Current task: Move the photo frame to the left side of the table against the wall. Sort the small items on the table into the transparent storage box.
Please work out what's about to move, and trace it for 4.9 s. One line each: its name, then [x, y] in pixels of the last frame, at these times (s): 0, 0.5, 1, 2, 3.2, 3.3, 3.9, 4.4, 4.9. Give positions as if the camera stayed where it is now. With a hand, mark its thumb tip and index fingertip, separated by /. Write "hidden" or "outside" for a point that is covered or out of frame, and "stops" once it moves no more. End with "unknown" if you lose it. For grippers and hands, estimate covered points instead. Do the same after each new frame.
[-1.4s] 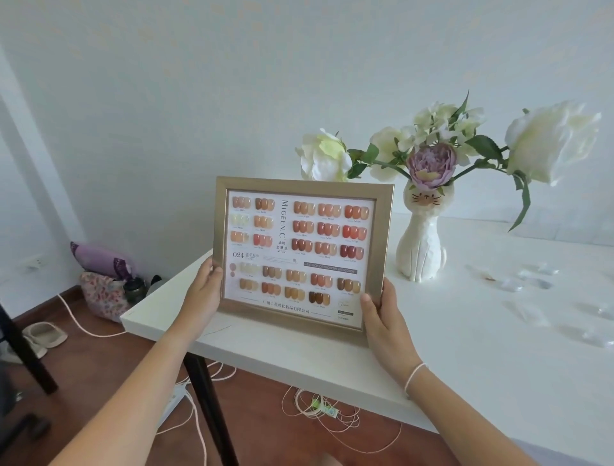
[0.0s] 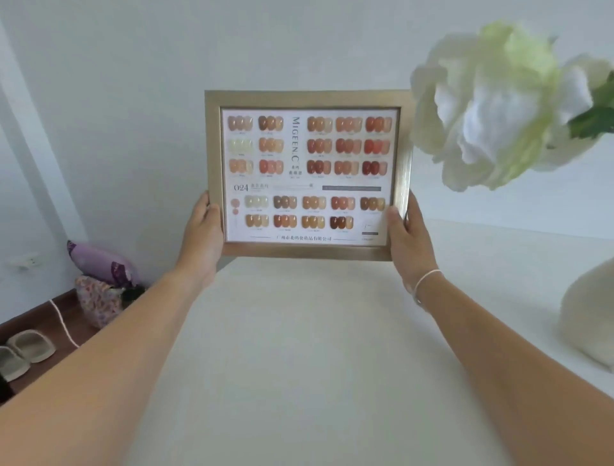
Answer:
gold photo frame with nail color chart: [309, 175] [367, 179] [376, 188] [370, 199] stops
left hand: [214, 206]/[234, 188] [290, 209]/[308, 190] [304, 218]/[316, 194] [314, 236]/[299, 203] outside outside outside outside outside
right hand: [392, 205]/[395, 180] [447, 209]/[450, 188] [453, 231]/[445, 197] [466, 248]/[484, 208] outside outside outside outside outside

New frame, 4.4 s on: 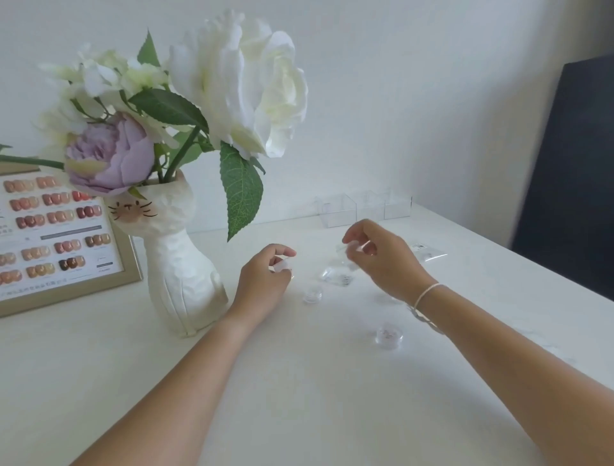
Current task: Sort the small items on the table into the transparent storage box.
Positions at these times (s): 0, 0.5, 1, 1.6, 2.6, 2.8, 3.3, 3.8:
small clear bag of gold charms: [280, 264] [327, 218] [340, 192] [341, 222] stops
small clear bag of white charms: [353, 250] [374, 210] [379, 216] [382, 217] [352, 197] [344, 194] [343, 218] [343, 218]
small clear bag of silver rhinestones: [337, 276] [337, 276] [337, 276] [337, 276] [346, 281] [336, 274] [335, 272] [329, 245]
left hand: [286, 269]/[297, 255] [322, 211]/[333, 208] [336, 185]/[343, 182] [333, 198]/[340, 190] [342, 280]/[343, 272] [332, 270]/[336, 261] [332, 263]/[337, 259] [321, 238]/[329, 233]
right hand: [350, 245]/[345, 245] [384, 208]/[369, 192] [385, 206]/[376, 199] [388, 205]/[380, 199] [364, 184]/[348, 184] [356, 187]/[339, 185] [362, 195]/[348, 196] [374, 247]/[366, 243]

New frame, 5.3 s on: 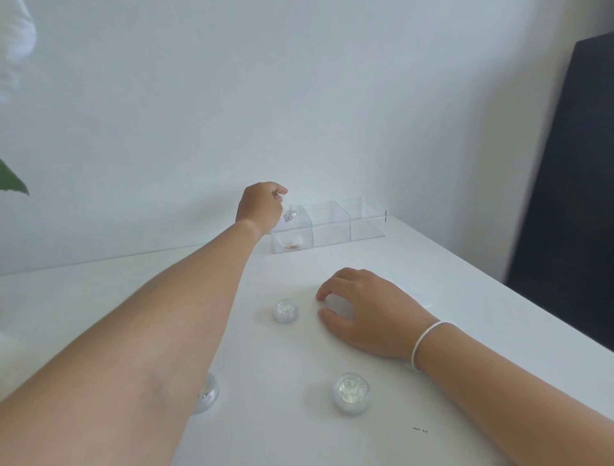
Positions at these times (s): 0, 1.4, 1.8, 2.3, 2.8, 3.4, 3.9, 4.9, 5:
small clear bag of silver rhinestones: [289, 212] [292, 242] stops
small round clear jar of pale beads: [204, 392] [204, 392] [203, 378] [280, 272] [312, 203] [316, 225] [316, 227] hidden hidden
small round clear jar of white beads: [285, 310] [283, 313] [290, 288] [333, 239] [347, 219] [353, 231] [352, 232] [338, 200] [332, 205]
left hand: [266, 196]/[283, 191] [210, 395]/[227, 375] [217, 384]/[232, 367] [295, 271]/[294, 269] [319, 204]/[320, 201] [316, 219]/[318, 218] [315, 221]/[312, 221] [294, 225]/[285, 214] [294, 225]/[284, 214]
right hand: [316, 305]/[312, 295] [284, 316]/[273, 305] [287, 289]/[286, 285] [330, 238]/[331, 235] [341, 218]/[344, 218] [352, 236]/[349, 230] [352, 237]/[349, 231] [336, 200]/[337, 199] [329, 205]/[329, 204]

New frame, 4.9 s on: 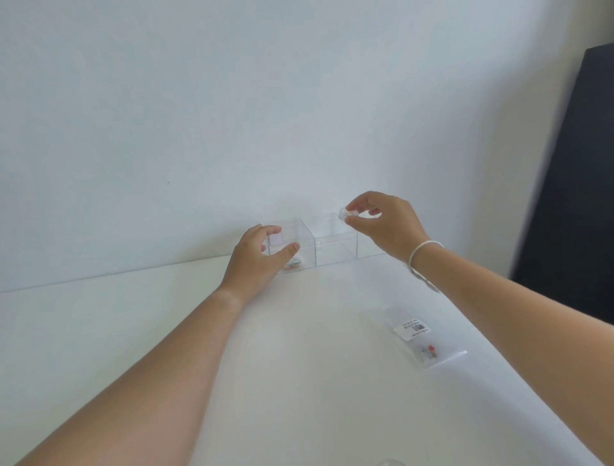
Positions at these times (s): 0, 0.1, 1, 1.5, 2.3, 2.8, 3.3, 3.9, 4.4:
small round clear jar of white beads: [347, 214] [338, 219] [331, 237] hidden hidden hidden hidden hidden hidden
small round clear jar of gold flakes: outside outside outside outside outside outside [379, 391] [374, 275] [377, 256]
small round clear jar of white pearls: outside outside outside outside outside outside outside [322, 266] [324, 220]
left hand: [294, 242]/[283, 227] [294, 242]/[282, 228] [294, 242]/[282, 235] [290, 245]/[274, 227] outside outside outside [333, 264]/[330, 257] [333, 217]/[328, 212]
right hand: [344, 214]/[346, 212] [335, 219]/[334, 217] [329, 234]/[330, 229] [339, 248]/[324, 249] outside outside/[368, 463] [373, 414]/[363, 376] [363, 277]/[371, 270] [369, 258]/[375, 253]

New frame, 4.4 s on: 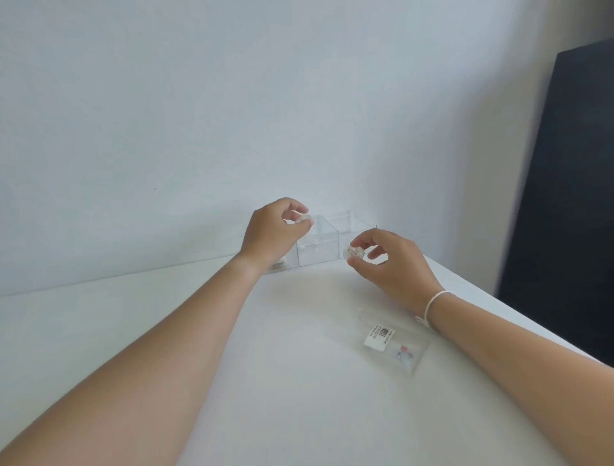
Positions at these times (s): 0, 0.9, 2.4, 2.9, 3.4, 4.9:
small round clear jar of gold flakes: [354, 254] [349, 259] [317, 218] [317, 238] [323, 251] [323, 251]
small round clear jar of white pearls: [305, 221] [307, 255] stops
clear barcode-labeled bag of colorful charms: [391, 345] [391, 345] [391, 345] [391, 345] [391, 345] [416, 347]
left hand: [312, 217]/[308, 213] [308, 232]/[312, 249] [272, 245]/[267, 234] [272, 245]/[268, 235] [272, 245]/[268, 236] outside
right hand: [347, 256]/[351, 251] [344, 264]/[344, 256] [314, 217]/[317, 216] [314, 239]/[319, 235] [320, 239]/[323, 235] [390, 355]/[390, 305]

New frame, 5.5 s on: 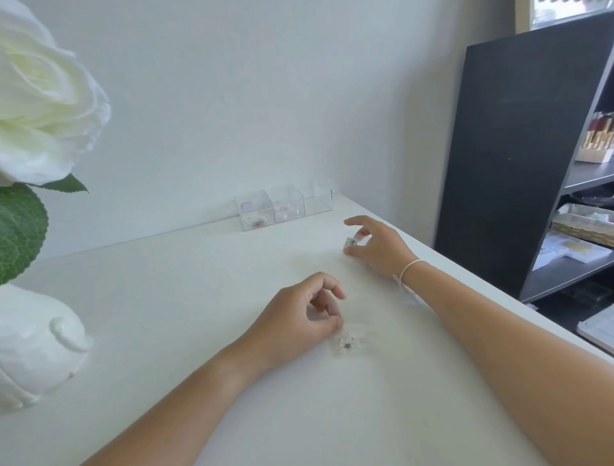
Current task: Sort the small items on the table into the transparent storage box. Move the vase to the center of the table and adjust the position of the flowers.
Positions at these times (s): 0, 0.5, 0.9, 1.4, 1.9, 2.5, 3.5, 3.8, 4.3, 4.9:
clear plastic bag with dark star charm: [349, 334] [319, 253] [311, 188] [312, 186] [312, 204] [312, 204] hidden hidden hidden hidden
clear barcode-labeled bag of colorful charms: [352, 245] [349, 227] [348, 210] [340, 208] [338, 202] [316, 176] [312, 202] stops
left hand: [342, 318]/[345, 304] [304, 243]/[312, 236] [293, 183]/[299, 177] [297, 173]/[304, 166] [263, 187]/[261, 173] [256, 205]/[241, 193] [237, 225]/[226, 210] [211, 266]/[205, 242] [115, 351]/[122, 313] outside
right hand: [344, 247]/[343, 221] [363, 221]/[349, 211] [363, 203]/[352, 198] [348, 207]/[340, 194] [353, 202]/[340, 186] [326, 170]/[317, 164] [299, 218]/[295, 207] [266, 255]/[261, 238] [199, 315]/[198, 288] [47, 387]/[68, 320]

